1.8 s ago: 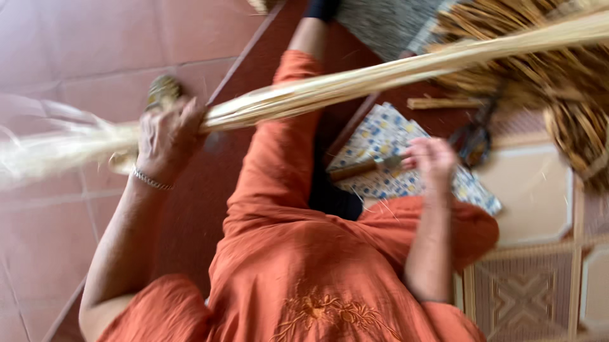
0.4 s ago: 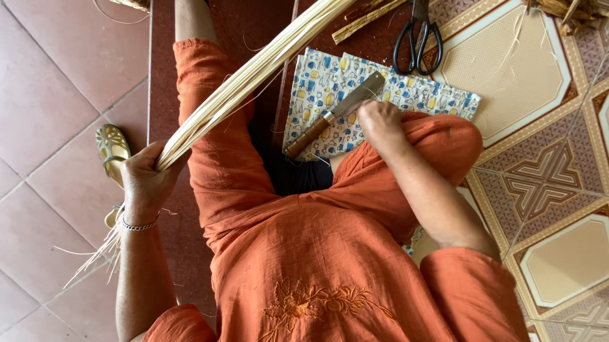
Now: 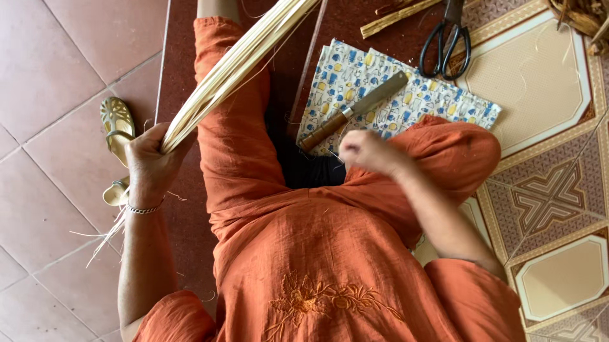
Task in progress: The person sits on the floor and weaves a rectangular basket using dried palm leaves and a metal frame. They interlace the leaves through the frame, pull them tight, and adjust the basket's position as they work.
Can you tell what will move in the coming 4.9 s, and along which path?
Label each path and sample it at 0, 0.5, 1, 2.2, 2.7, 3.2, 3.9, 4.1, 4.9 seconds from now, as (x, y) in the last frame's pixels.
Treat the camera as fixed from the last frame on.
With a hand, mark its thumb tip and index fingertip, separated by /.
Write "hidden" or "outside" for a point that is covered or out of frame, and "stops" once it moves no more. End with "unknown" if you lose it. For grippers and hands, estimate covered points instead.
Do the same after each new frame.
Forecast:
long bundle of pale thin strips: (190, 116) (179, 128) (174, 118) (50, 158) outside outside (52, 253) (42, 241) (4, 233)
left hand: (192, 132)/(185, 133) (182, 143)/(173, 143) (171, 151)/(161, 156) (69, 179)/(67, 185) (3, 311)/(9, 319) outside (54, 241)/(58, 252) (48, 235)/(51, 246) (40, 208)/(38, 213)
right hand: (344, 151)/(350, 157) (326, 153)/(332, 156) (287, 116)/(290, 119) outside outside (20, 71)/(6, 45) outside outside (106, 6)/outside

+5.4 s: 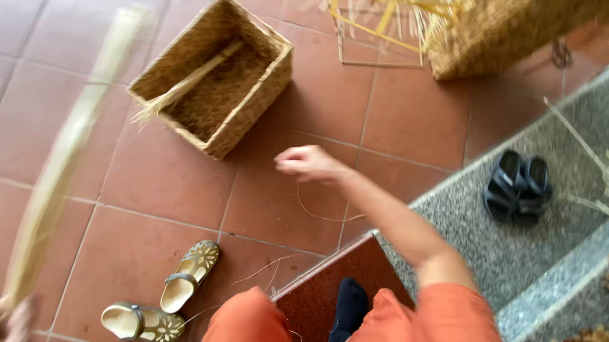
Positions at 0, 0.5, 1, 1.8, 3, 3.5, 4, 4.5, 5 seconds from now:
long bundle of pale thin strips: (21, 271) (22, 306) (18, 294) (127, 157) (76, 153) (143, 146) stops
partly woven basket on yellow metal frame: (504, 33) (504, 33) (504, 33) (581, 71) (475, 127) (417, 176) (392, 223) (386, 176) (292, 210)
left hand: (205, 300)/(193, 291) (42, 299)/(31, 295) (236, 264)/(227, 257) (380, 265)/(372, 260) (127, 148)/(93, 117) (228, 184)/(219, 173) (270, 182)/(266, 162) (328, 217)/(287, 170) (311, 243)/(271, 215)
right hand: (283, 167)/(279, 161) (399, 140)/(392, 140) (462, 70)/(479, 51) (524, 96)/(580, 82) (501, 114)/(519, 108) (497, 124)/(499, 129) (394, 134)/(398, 134) (320, 154)/(324, 149) (299, 205)/(300, 198)

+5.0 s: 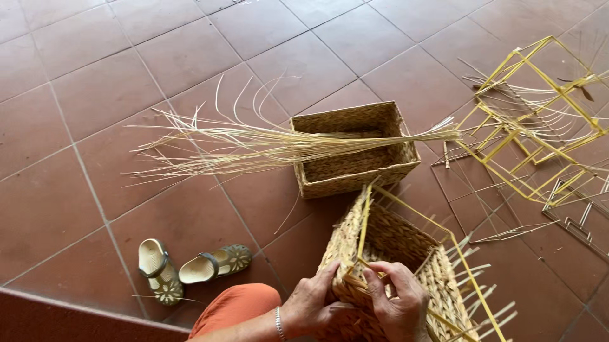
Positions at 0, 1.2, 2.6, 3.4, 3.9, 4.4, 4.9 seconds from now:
partly woven basket on yellow metal frame: (400, 271) (401, 329) outside outside outside outside outside
left hand: (348, 310)/(336, 261) (364, 292)/(357, 235) outside outside outside outside outside
right hand: (370, 273)/(375, 269) outside outside outside outside outside outside

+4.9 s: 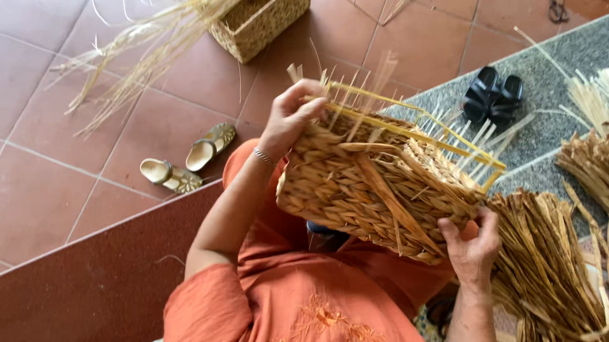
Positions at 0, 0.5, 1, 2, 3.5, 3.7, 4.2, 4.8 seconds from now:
dried brown leaf weaving strand: (400, 160) (438, 189) (408, 169) (383, 175) (396, 167) (395, 173) (383, 170) (378, 186)
left hand: (317, 102)/(318, 99) (330, 140)/(336, 112) (350, 145)/(346, 124) (360, 151)/(350, 153) (372, 183)/(364, 169) (369, 175)/(366, 165) (359, 179)/(365, 171) (366, 153)/(361, 152)
right hand: (446, 224)/(465, 208) (513, 239)/(519, 241) (421, 193)/(432, 183) (386, 177)/(398, 183) (401, 171)/(401, 162) (407, 174)/(399, 165) (386, 177)/(398, 167) (384, 187)/(397, 194)

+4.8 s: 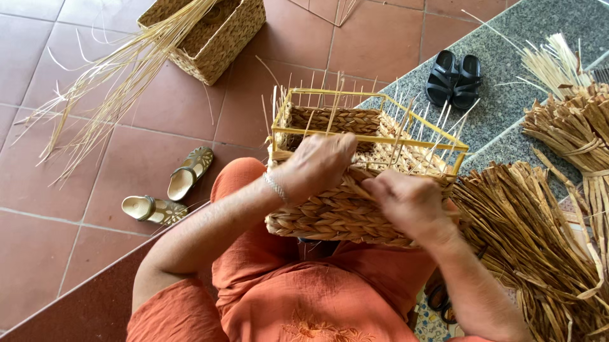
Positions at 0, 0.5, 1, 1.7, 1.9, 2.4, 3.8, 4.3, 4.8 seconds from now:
dried brown leaf weaving strand: (362, 185) (407, 190) (385, 201) (422, 256) (390, 262) (369, 257) (334, 145) (366, 173) (385, 154)
left hand: (346, 154)/(341, 153) (354, 156)/(337, 154) (354, 154)/(339, 150) (345, 173)/(346, 172) (341, 183)/(348, 177) (313, 106)/(327, 99) (338, 99)/(331, 88) (369, 167)/(356, 173) (380, 168)/(377, 170)
right hand: (367, 185)/(381, 191) (485, 191)/(507, 196) (401, 217)/(409, 217) (492, 224)/(499, 211) (378, 206)/(385, 195) (357, 195)/(362, 191) (350, 203)/(363, 186) (356, 193)/(363, 186) (360, 192)/(361, 182)

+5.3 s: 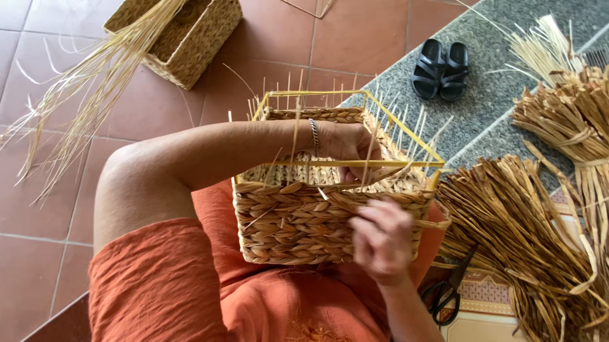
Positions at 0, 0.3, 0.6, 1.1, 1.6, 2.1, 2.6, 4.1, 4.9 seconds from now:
partly woven basket on yellow metal frame: (333, 182) (326, 183) (325, 184) (315, 185) (324, 181) (315, 177) (313, 181) (335, 187) (338, 189)
left hand: (367, 177)/(374, 174) (360, 179)/(374, 179) (343, 138)/(363, 121) (300, 208)/(313, 182) (316, 177)/(320, 173) (309, 165)/(316, 158) (298, 164)/(303, 156) (331, 215)/(345, 196) (338, 207)/(361, 181)
right hand: (358, 214)/(357, 215) (378, 193)/(380, 180) (373, 189)/(380, 182) (368, 184)/(371, 180) (332, 84)/(336, 83) (423, 229)/(423, 232) (444, 235)/(443, 241) (384, 199)/(393, 198) (363, 214)/(375, 196)

